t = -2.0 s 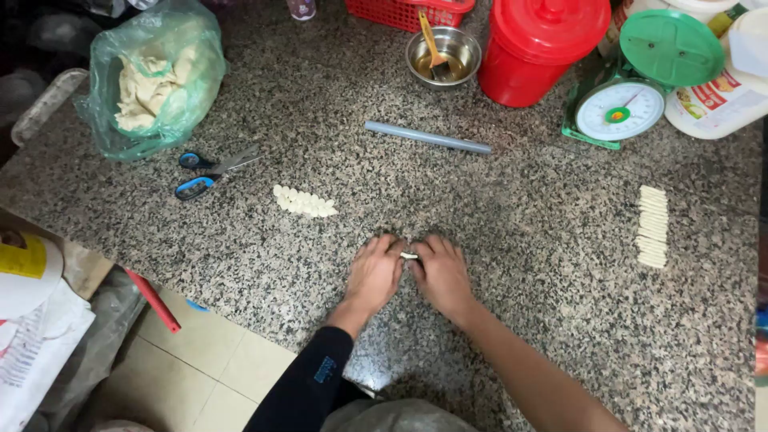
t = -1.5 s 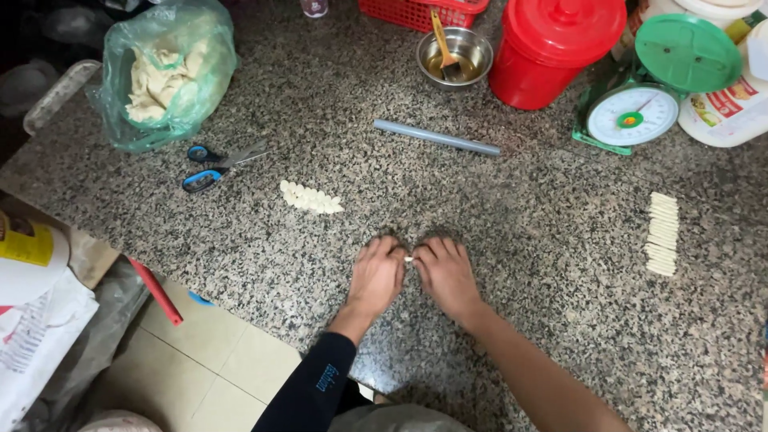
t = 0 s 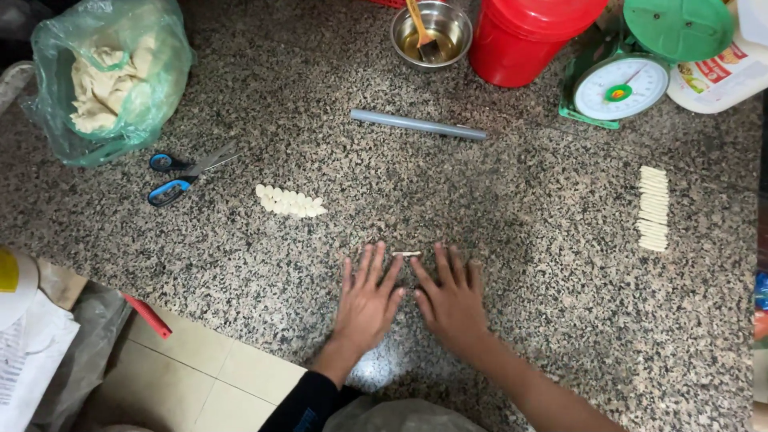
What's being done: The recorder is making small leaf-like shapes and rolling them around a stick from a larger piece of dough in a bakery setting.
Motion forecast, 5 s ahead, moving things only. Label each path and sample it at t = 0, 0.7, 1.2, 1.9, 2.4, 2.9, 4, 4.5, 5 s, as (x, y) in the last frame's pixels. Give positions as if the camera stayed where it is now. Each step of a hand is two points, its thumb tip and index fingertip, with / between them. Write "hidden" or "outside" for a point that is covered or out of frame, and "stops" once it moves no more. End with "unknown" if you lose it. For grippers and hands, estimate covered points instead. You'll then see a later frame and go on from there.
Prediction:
gray plastic pipe rolling pin: (419, 125) (419, 125) (419, 125) (419, 125) (419, 125) (412, 141) (370, 148) stops
small piece of dough: (407, 253) (404, 239) (406, 243) (401, 231) (404, 235) (404, 235) (406, 241) (413, 224) (463, 143)
left hand: (403, 288)/(398, 252) (400, 260)/(391, 228) (414, 279)/(402, 243) (395, 244)/(385, 215) (393, 203)/(387, 180) (395, 151)/(400, 118) (392, 249)/(394, 240) (399, 228)/(399, 225) (448, 144)/(448, 141)
right hand: (415, 292)/(414, 258) (411, 261)/(414, 227) (407, 277)/(406, 243) (412, 247)/(414, 217) (445, 205)/(457, 180) (460, 184)/(469, 173) (418, 251)/(421, 238) (426, 232)/(428, 224) (476, 157)/(482, 150)

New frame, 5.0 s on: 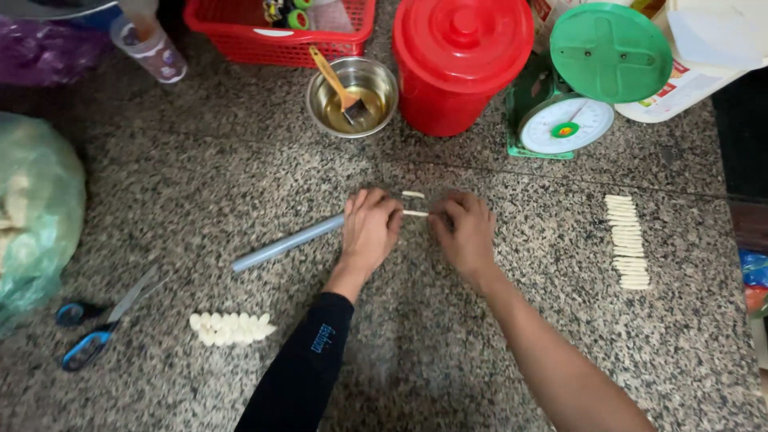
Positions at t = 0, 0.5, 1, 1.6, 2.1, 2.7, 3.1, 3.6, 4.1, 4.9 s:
small piece of dough: (415, 214) (412, 198) (413, 199) (418, 209) stops
small piece of dough: hidden hidden hidden hidden hidden (180, 347) (177, 345) (240, 352) (317, 372) (356, 366)
left hand: (399, 214)/(398, 210) (397, 198)/(398, 194) (397, 198)/(400, 192) (252, 291)/(254, 278) (179, 345)/(185, 322) (193, 341)/(198, 324) (193, 337)/(184, 310) (246, 354)/(239, 324) (317, 362)/(314, 337) (352, 354)/(351, 333)
right hand: (433, 221)/(438, 212) (429, 205)/(430, 197) (428, 206)/(431, 198) (381, 256)/(400, 255) (225, 358)/(218, 333) (222, 372)/(205, 342) (205, 363)/(199, 333) (270, 330)/(271, 330) (327, 355)/(328, 348) (375, 362)/(365, 340)

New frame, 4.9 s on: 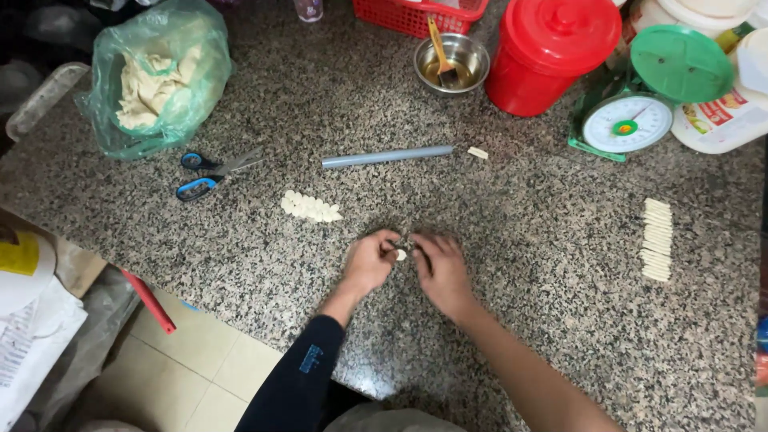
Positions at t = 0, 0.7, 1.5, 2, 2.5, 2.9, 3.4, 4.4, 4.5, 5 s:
gray plastic pipe rolling pin: (388, 156) (388, 156) (388, 156) (388, 156) (394, 155) (405, 163) (403, 252) (399, 233) (401, 233) (400, 242)
left hand: (394, 253)/(398, 238) (392, 274)/(392, 248) (390, 264)/(391, 242) (394, 277)/(392, 249) (376, 179)/(379, 151) (369, 180)/(385, 160) (370, 265)/(385, 239) (388, 207)/(383, 179) (390, 213)/(383, 182) (377, 252)/(380, 228)
right hand: (417, 252)/(412, 235) (402, 273)/(402, 246) (402, 274)/(400, 244) (406, 272)/(403, 254) (437, 206)/(442, 195) (448, 206)/(449, 210) (412, 263)/(413, 244) (405, 207)/(422, 175) (415, 195)/(432, 166) (414, 252)/(418, 233)

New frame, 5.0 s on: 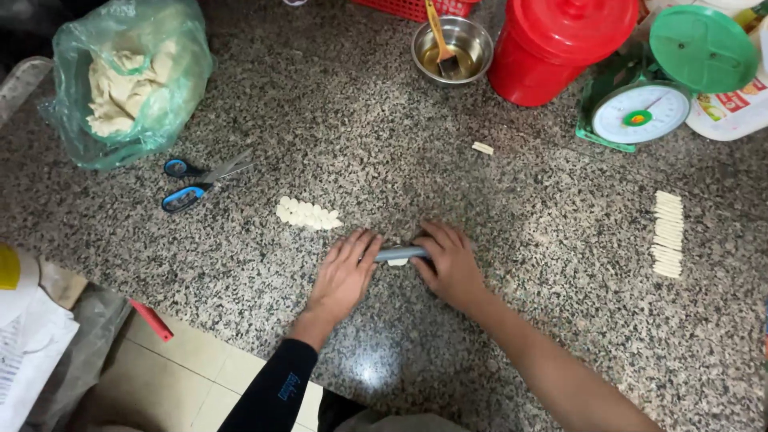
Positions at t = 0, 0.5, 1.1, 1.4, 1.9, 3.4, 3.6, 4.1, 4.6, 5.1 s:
gray plastic pipe rolling pin: (398, 253) (398, 248) (394, 266) (397, 238) (408, 227) (361, 221) stops
small piece of dough: (397, 258) (397, 258) (397, 258) (397, 258) (397, 258) (393, 271) stops
left hand: (375, 263)/(377, 237) (383, 249)/(376, 216) (375, 275)/(377, 252) (388, 244)/(371, 215) (394, 234)/(380, 198) (389, 277)/(387, 254) (389, 288)/(384, 258) (390, 294)/(388, 263) stops
right hand: (413, 262)/(416, 242) (420, 241)/(422, 212) (423, 272)/(419, 245) (418, 239)/(423, 212) (423, 202)/(437, 171) (401, 282)/(394, 255) (399, 291)/(393, 262) (400, 296)/(399, 269) stops

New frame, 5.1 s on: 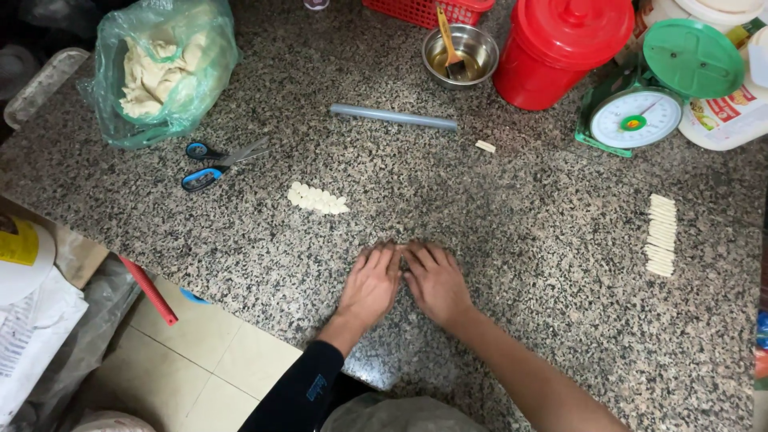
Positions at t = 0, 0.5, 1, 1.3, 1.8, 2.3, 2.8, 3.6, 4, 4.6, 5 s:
small piece of dough: (401, 252) (403, 257) (404, 255) (405, 248) (410, 248) (410, 248) (410, 246) (411, 235) (411, 247) (412, 247) (410, 236)
left hand: (399, 274)/(395, 247) (399, 276)/(394, 250) (394, 263)/(397, 248) (396, 253)/(397, 248) (409, 275)/(404, 247) (405, 278)/(401, 246) (408, 275)/(403, 242) (406, 250)/(401, 223) (415, 277)/(407, 245) (410, 279)/(403, 251) (407, 252)/(400, 225)
right hand: (407, 276)/(406, 250) (410, 277)/(407, 254) (409, 267)/(407, 249) (412, 253)/(414, 242) (413, 281)/(411, 251) (421, 280)/(419, 247) (422, 279)/(422, 245) (419, 256)/(421, 225) (414, 281)/(413, 246) (414, 281)/(414, 248) (415, 256)/(416, 225)

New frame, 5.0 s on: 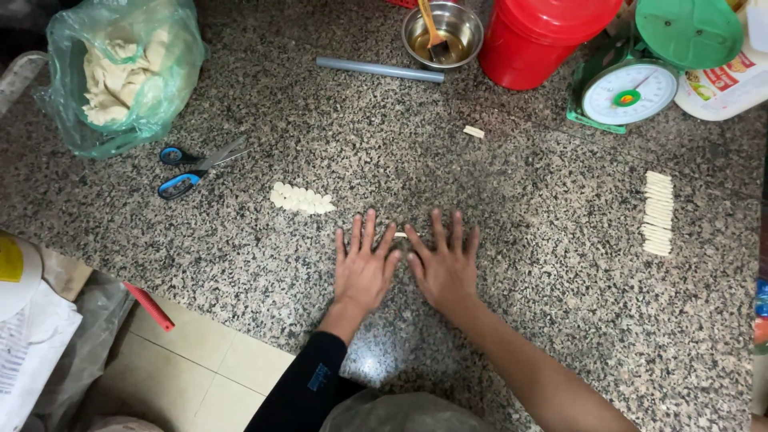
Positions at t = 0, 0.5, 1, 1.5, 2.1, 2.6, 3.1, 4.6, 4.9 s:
small piece of dough: (401, 235) (404, 231) (405, 236) (436, 195) (469, 137) (470, 135) stops
left hand: (398, 252)/(391, 222) (396, 247)/(388, 219) (389, 240)/(390, 231) (419, 196)/(420, 191) (452, 137)/(455, 133) (454, 138)/(456, 132) (407, 142)/(411, 139) (271, 200)/(272, 187) (277, 206)/(276, 200)
right hand: (407, 256)/(407, 223) (417, 250)/(417, 219) (418, 242)/(419, 230) (450, 205)/(453, 198) (481, 149)/(486, 145) (481, 145)/(486, 138) (487, 162)/(495, 155) (289, 227)/(283, 194) (290, 228)/(281, 198)

